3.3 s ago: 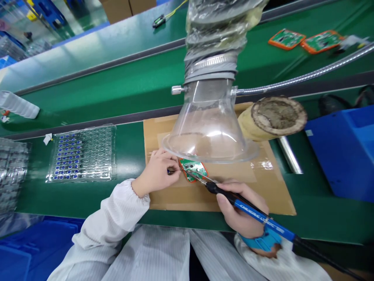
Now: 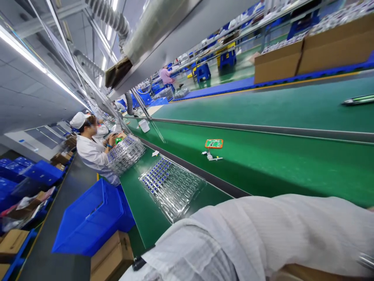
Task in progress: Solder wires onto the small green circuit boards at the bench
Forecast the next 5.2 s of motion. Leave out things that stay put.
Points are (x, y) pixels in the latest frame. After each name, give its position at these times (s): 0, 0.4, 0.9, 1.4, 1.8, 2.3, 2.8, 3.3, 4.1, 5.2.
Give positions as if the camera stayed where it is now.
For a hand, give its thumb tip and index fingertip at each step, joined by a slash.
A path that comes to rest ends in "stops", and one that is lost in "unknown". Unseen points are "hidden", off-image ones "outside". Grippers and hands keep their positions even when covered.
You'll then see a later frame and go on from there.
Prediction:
green circuit board in orange housing: hidden hidden hidden (332, 244) outside outside hidden hidden outside outside

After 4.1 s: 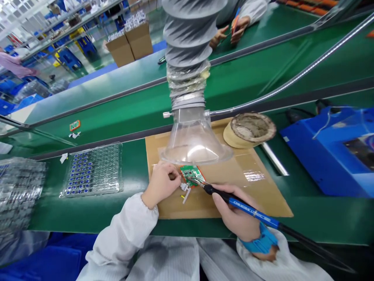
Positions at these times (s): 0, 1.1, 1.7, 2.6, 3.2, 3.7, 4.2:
blue soldering iron: (243, 206) (238, 205) (239, 206) hidden hidden (251, 182) (245, 179)
green circuit board in orange housing: (192, 175) (190, 173) (190, 173) (152, 162) (111, 111) stops
left hand: (178, 177)/(178, 182) (178, 177)/(178, 182) (178, 177)/(178, 182) (151, 149)/(150, 150) (158, 152)/(154, 145) (144, 149)/(146, 140) (156, 151)/(154, 139)

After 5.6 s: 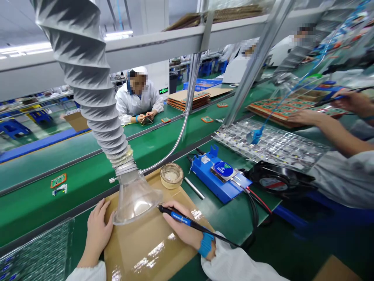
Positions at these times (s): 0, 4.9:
right hand: (166, 213)/(163, 209) (166, 222)/(165, 217)

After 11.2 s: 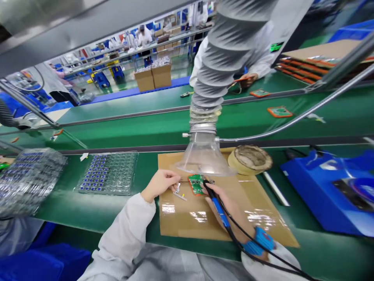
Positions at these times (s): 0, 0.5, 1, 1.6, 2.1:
blue soldering iron: (217, 205) (224, 208) (242, 207) (241, 209) (241, 211)
left hand: (183, 178)/(179, 183) (187, 182)/(188, 186) stops
right hand: (205, 198)/(203, 184) (210, 196)/(208, 184) (220, 196)/(216, 193) stops

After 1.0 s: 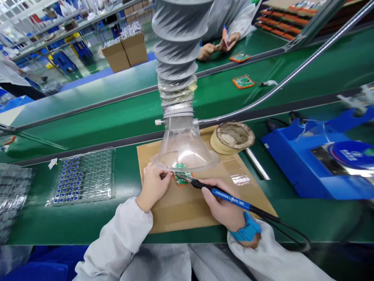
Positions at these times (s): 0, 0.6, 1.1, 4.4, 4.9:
blue soldering iron: (225, 196) (224, 199) (224, 201) (254, 197) (248, 191)
green circuit board in orange housing: (182, 174) (181, 171) (180, 171) (128, 105) (128, 105)
small blue square component: hidden hidden hidden (82, 157) (103, 131)
left hand: (171, 173)/(172, 177) (171, 173)/(171, 175) (170, 173)/(171, 175) (77, 154)/(76, 156) unknown
right hand: (203, 187)/(199, 184) (201, 187)/(198, 184) (201, 190)/(198, 185) (228, 179)/(228, 171) (230, 179)/(230, 170)

